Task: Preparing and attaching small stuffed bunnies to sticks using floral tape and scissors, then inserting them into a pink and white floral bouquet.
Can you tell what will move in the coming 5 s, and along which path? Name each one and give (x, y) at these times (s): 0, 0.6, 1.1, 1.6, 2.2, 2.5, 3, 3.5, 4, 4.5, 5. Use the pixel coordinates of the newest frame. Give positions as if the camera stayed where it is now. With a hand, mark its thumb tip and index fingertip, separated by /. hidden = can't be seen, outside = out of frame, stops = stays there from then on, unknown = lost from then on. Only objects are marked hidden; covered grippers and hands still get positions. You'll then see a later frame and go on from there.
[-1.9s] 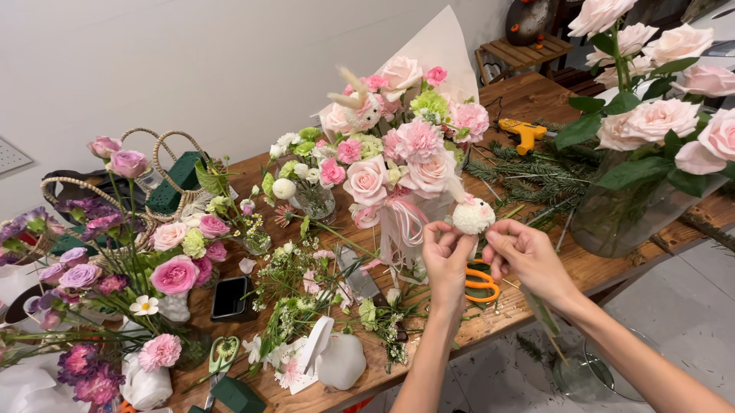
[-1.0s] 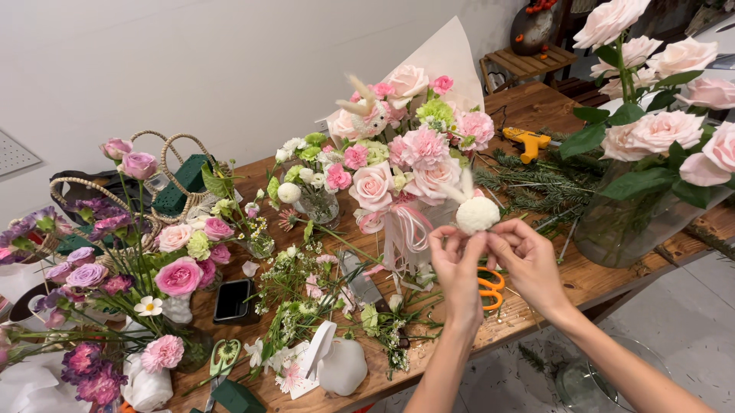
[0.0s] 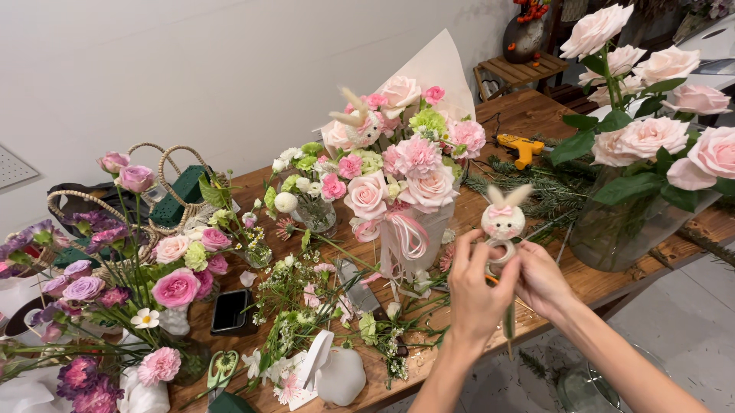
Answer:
white pompom bunny on a stick: (503, 220) (469, 234) (475, 236) (434, 240) (346, 271) (349, 270) (356, 265) (362, 258) (375, 245) (374, 244) (374, 252)
roll of floral tape: (498, 251) (461, 256) (459, 254) (406, 272) (335, 295) (333, 297) (349, 290) (364, 283) (372, 278) (364, 273) (373, 281)
left hand: (517, 262)/(503, 264) (469, 265)/(459, 272) (463, 261)/(456, 263) (422, 263)/(420, 258) (342, 299)/(331, 276) (342, 301)/(327, 270) (353, 266)/(343, 257) (353, 254)/(352, 258) (386, 276)/(364, 285) (379, 268)/(356, 272) (381, 268)/(357, 249)
right hand: (499, 254)/(493, 247) (480, 259)/(492, 265) (472, 271)/(473, 244) (433, 272)/(430, 253) (356, 294)/(355, 274) (357, 289)/(355, 277) (369, 289)/(367, 277) (372, 268)/(367, 269) (387, 255)/(386, 261) (386, 256)/(383, 260) (386, 264)/(386, 280)

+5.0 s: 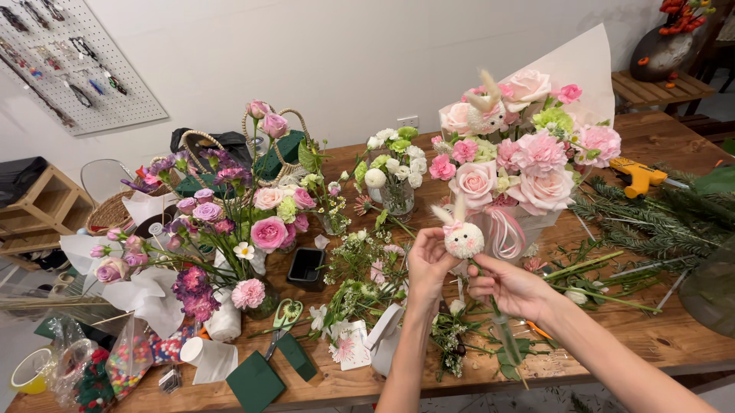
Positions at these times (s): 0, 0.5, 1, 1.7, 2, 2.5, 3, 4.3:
white pompom bunny on a stick: (464, 240) (456, 250) (413, 274) (408, 253) (429, 239) (433, 251) (439, 247) (440, 251)
roll of floral tape: (457, 267) (419, 273) (383, 279) (399, 279) (406, 279) (420, 279) (449, 300) (419, 282)
left hand: (470, 256)/(447, 233) (413, 249)/(417, 231) (447, 271)/(447, 262) (453, 248)/(469, 226) (460, 259)/(476, 230) (435, 273)/(433, 261) (445, 282)/(429, 271) (440, 270)/(417, 264)
right hand: (472, 255)/(469, 270) (468, 267)/(464, 270) (426, 284)/(425, 276) (449, 266)/(449, 274) (455, 254)/(447, 252) (440, 267)/(435, 266) (448, 260)/(442, 255) (449, 265)/(442, 269)

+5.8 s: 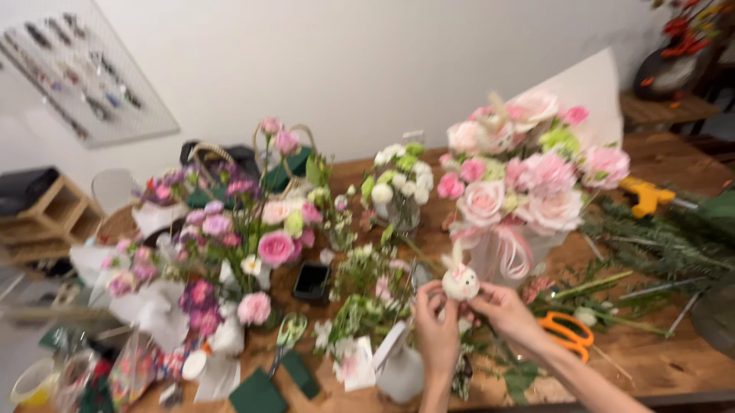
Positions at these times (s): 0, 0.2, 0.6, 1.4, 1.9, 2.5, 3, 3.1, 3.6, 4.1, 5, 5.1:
white pompom bunny on a stick: (461, 283) (465, 277) (442, 273) (446, 274) (440, 274) (442, 266) (479, 274) (492, 279) (531, 295) (554, 297) (583, 301) (584, 293)
left hand: (455, 300)/(446, 291) (453, 294)/(439, 278) (439, 287)/(420, 274) (438, 289)/(413, 272) (437, 293)/(418, 276) (441, 283)/(420, 270) (480, 292)/(457, 281) (495, 298)/(472, 290) (548, 312)/(511, 306) (562, 314)/(520, 300) (607, 324)/(558, 295) (600, 323)/(556, 288)
right hand: (464, 301)/(454, 295) (467, 296)/(457, 293) (447, 288)/(438, 282) (445, 295)/(438, 282) (445, 297)/(436, 286) (447, 282)/(441, 277) (488, 289)/(480, 287) (501, 294)/(497, 287) (538, 312)/(528, 302) (559, 308)/(539, 294) (584, 310)/(562, 296) (591, 303)/(568, 293)

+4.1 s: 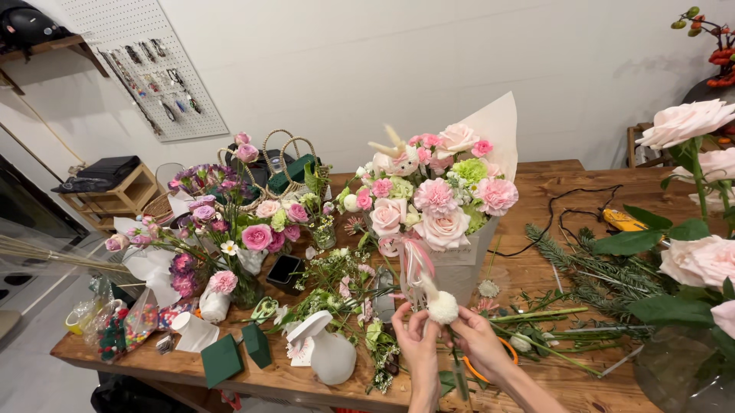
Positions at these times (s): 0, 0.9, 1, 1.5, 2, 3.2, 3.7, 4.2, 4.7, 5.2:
white pompom bunny on a stick: (442, 307) (465, 314) (477, 310) (513, 310) (527, 306) (524, 307) (500, 298) (460, 313) (472, 314) (473, 318)
roll of floral tape: hidden (450, 337) (465, 331) (501, 332) (512, 329) (510, 332) (490, 323) (445, 335) (461, 339) (456, 342)
left hand: (442, 322)/(414, 306) (474, 336)/(445, 306) (462, 333)/(440, 298) (384, 154)/(366, 136) (368, 159)/(354, 144) (366, 166)/(362, 143) (435, 306)/(426, 298) (464, 336)/(446, 322) (478, 346)/(457, 317) (474, 340)/(446, 322)
right hand: (442, 317)/(433, 304) (464, 323)/(455, 309) (478, 319)/(467, 308) (514, 318)/(503, 303) (529, 316)/(518, 302) (528, 321)/(516, 310) (507, 316)/(496, 302) (466, 328)/(455, 313) (472, 325)/(464, 312) (477, 327)/(469, 339)

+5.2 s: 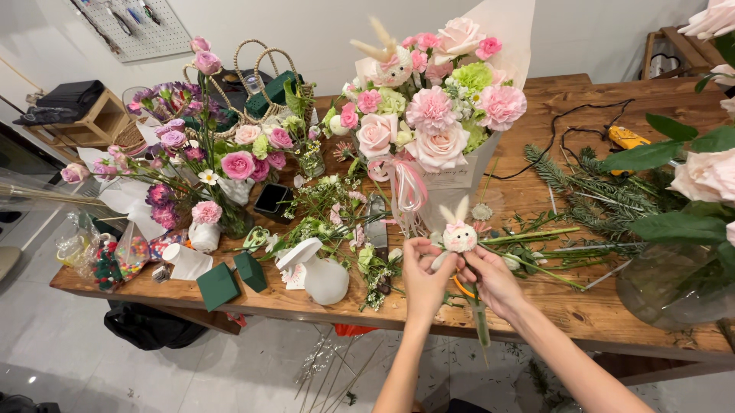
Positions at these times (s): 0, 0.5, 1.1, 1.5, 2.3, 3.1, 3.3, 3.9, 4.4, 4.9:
white pompom bunny on a stick: (459, 237) (461, 243) (457, 246) (458, 241) (460, 236) (475, 240) (466, 252) (423, 266) (405, 259) (407, 257)
roll of floral tape: (441, 262) (438, 263) (435, 265) (438, 262) (444, 259) (451, 262) (447, 267) (433, 284) (414, 275) (414, 276)
orange-handled scissors: (463, 285) (463, 285) (463, 285) (463, 285) (463, 285) (463, 285) (463, 285) (450, 279) (456, 266) (452, 268)
left hand: (459, 258)/(432, 242) (454, 258)/(432, 244) (452, 263)/(432, 247) (454, 260)/(433, 244) (463, 256)/(438, 238) (470, 259)/(452, 247) (468, 263)/(454, 251) (442, 261)/(425, 259) (424, 249)/(409, 252) (423, 253)/(411, 255)
right hand: (463, 246)/(454, 257) (461, 256)/(457, 259) (457, 259)/(452, 255) (460, 254)/(455, 244) (469, 244)/(463, 239) (472, 246)/(464, 244) (460, 255)/(457, 252) (441, 265)/(445, 263) (467, 290)/(468, 264) (441, 283)/(448, 291)

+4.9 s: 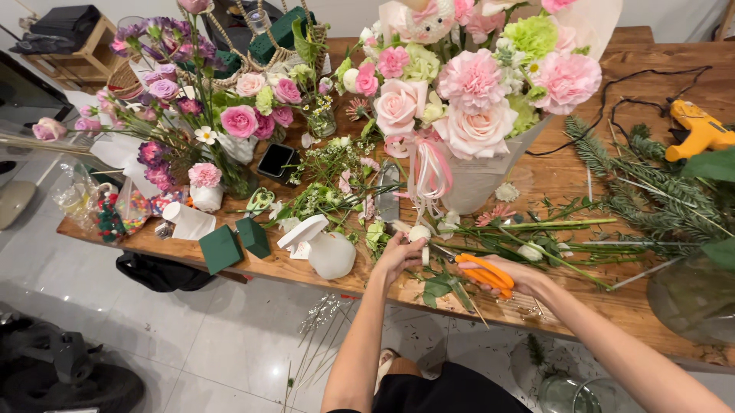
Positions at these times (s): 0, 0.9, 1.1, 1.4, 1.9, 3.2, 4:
white pompom bunny on a stick: (419, 235) (420, 232) (419, 233) (436, 234) (476, 223) (523, 108) (559, 47)
roll of floral tape: (425, 256) (431, 251) (432, 250) (443, 257) (430, 259) (455, 256) (455, 256)
orange-handled scissors: (472, 267) (476, 253) (487, 262) (499, 263) stops
left hand: (437, 233)/(424, 232) (436, 226)/(424, 224) (437, 225)/(422, 222) (453, 233)/(444, 223) (456, 245)/(445, 215) (523, 202)/(514, 220) (544, 151)/(527, 169)
right hand: (454, 267)/(460, 274) (456, 263)/(469, 267) (472, 269)/(483, 246) (450, 244)/(442, 240) (475, 230)/(468, 220) (522, 165)/(516, 142) (555, 159)/(544, 139)

